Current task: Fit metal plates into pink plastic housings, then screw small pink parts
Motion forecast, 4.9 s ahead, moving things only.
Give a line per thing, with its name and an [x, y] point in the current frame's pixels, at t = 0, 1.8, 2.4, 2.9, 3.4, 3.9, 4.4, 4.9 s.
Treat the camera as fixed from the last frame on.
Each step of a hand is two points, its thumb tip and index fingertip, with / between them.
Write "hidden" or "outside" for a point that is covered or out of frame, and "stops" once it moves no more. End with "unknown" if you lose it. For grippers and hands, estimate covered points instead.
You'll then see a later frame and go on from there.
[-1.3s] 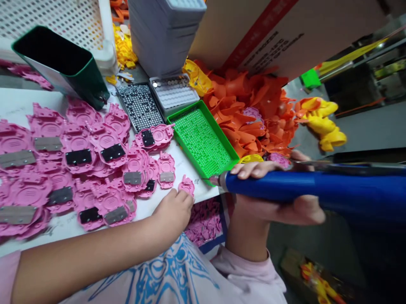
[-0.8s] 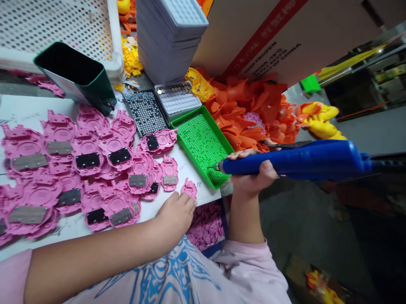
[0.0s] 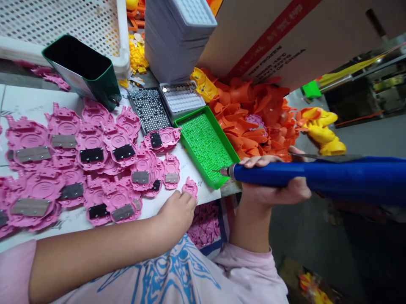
blue electric screwdriver: [320, 177] [338, 206] [340, 198] [345, 206] [376, 219] [380, 224] [378, 225] [366, 218]
pink plastic housing with metal plate: [189, 191] [201, 203] hidden hidden hidden hidden hidden hidden
pink plastic housing with metal plate: [171, 171] [171, 171] [182, 172] [188, 188] stops
left hand: [187, 212]/[191, 209] [197, 226]/[200, 221] [187, 197]/[189, 185] [184, 175]/[183, 177] [185, 161]/[183, 158] [184, 158]/[183, 161] [188, 171]/[187, 176] [190, 172]/[186, 175]
right hand: [301, 179]/[283, 158] [333, 211]/[298, 185] [329, 200]/[294, 184] [335, 211]/[288, 187] [331, 217]/[292, 191] [339, 225]/[291, 193] [336, 226]/[295, 194] [337, 224]/[297, 192]

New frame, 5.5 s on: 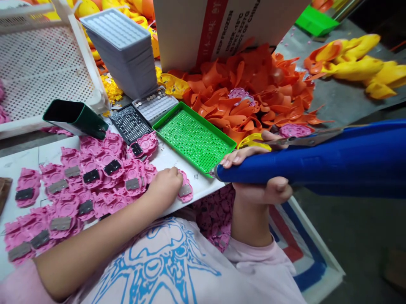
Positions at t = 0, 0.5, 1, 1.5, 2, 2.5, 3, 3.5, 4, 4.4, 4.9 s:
blue electric screwdriver: [314, 165] [288, 165] [272, 163] [267, 161] [268, 160] [276, 130] [259, 118] [256, 121] [260, 132] [253, 141] [250, 143]
pink plastic housing with metal plate: [185, 187] [187, 198] [188, 195] [190, 191] [191, 190] [190, 189] [190, 188] [190, 187] [188, 191] stops
left hand: [174, 180]/[176, 182] [184, 195]/[186, 193] [185, 191]/[187, 192] [189, 193]/[191, 193] [192, 194]/[192, 194] [190, 193]/[191, 194] [187, 193]/[190, 195] [188, 190]/[191, 193] [189, 191]/[189, 193] [187, 191]/[189, 189] [184, 190]/[186, 189]
right hand: [283, 181]/[246, 158] [280, 184]/[248, 162] [271, 180]/[247, 151] [262, 180]/[245, 151] [265, 181]/[243, 151] [270, 142]/[242, 128] [230, 136]/[217, 138] [226, 139]/[217, 138] [254, 142]/[233, 135] [264, 146]/[246, 121] [282, 141]/[246, 132]

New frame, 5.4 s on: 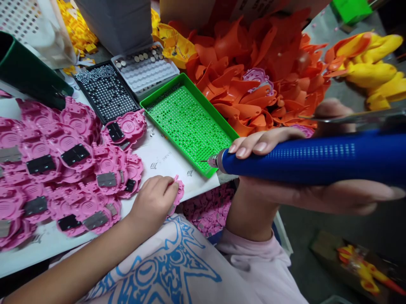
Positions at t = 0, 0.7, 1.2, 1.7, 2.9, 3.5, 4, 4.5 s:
blue electric screwdriver: [314, 160] [310, 164] [311, 165] [310, 165] hidden [265, 128] stops
pink plastic housing with metal plate: [179, 191] [179, 190] [180, 188] [180, 181] [179, 186] stops

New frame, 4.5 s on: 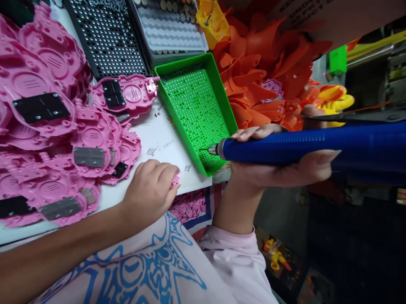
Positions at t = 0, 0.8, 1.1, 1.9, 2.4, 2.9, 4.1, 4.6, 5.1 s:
blue electric screwdriver: [314, 148] [318, 168] [281, 204] [263, 209] [259, 233] [254, 263] [385, 133] [379, 132] [363, 220]
pink plastic housing with metal plate: [176, 180] [175, 182] [175, 183] [176, 183] hidden hidden [167, 183] [165, 183] [172, 189]
left hand: [175, 182]/[176, 176] [175, 182]/[177, 176] [175, 184]/[177, 176] [173, 184]/[176, 179] [173, 183]/[176, 178] [173, 186]/[176, 176] [174, 192]/[178, 183] [168, 196]/[177, 180] [169, 198]/[168, 189]

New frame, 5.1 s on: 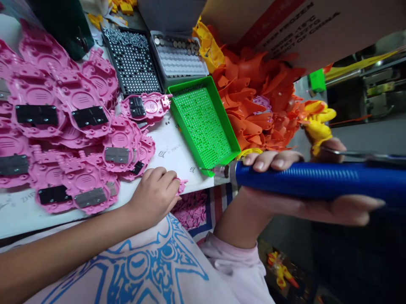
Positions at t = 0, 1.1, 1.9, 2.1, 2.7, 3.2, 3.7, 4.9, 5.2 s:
blue electric screwdriver: [317, 181] hidden [323, 290] [324, 300] [330, 272] [319, 229] outside [311, 120] [376, 144]
pink plastic housing with black plate: [86, 106] [86, 106] [86, 106] [86, 106] [86, 106] [83, 112] [91, 122] [170, 171] [172, 172]
left hand: [179, 194]/[177, 187] [178, 193]/[178, 187] [169, 197]/[174, 186] [170, 198]/[172, 189] [148, 186]/[150, 172] [85, 132]/[84, 105] [97, 140]/[100, 117] [169, 194]/[176, 185] [171, 192]/[177, 185]

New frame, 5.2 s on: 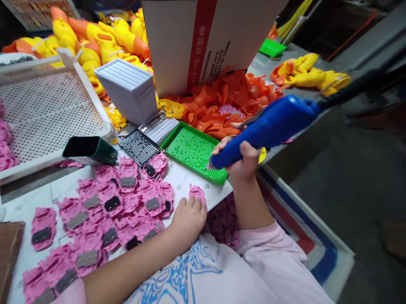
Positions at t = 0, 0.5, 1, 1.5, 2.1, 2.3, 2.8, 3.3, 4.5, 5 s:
blue electric screwdriver: [263, 133] [249, 161] [245, 162] [243, 169] [239, 175] [252, 150] [242, 131] [247, 130] [220, 179] [229, 177]
right hand: [240, 142]/[231, 145] [228, 175]/[219, 158] [226, 178]/[216, 163] [222, 186]/[213, 167] [222, 191]/[208, 166] [246, 152]/[231, 147] [227, 139]/[223, 138] [230, 139]/[222, 140] [206, 195]/[196, 173] [215, 192]/[204, 175]

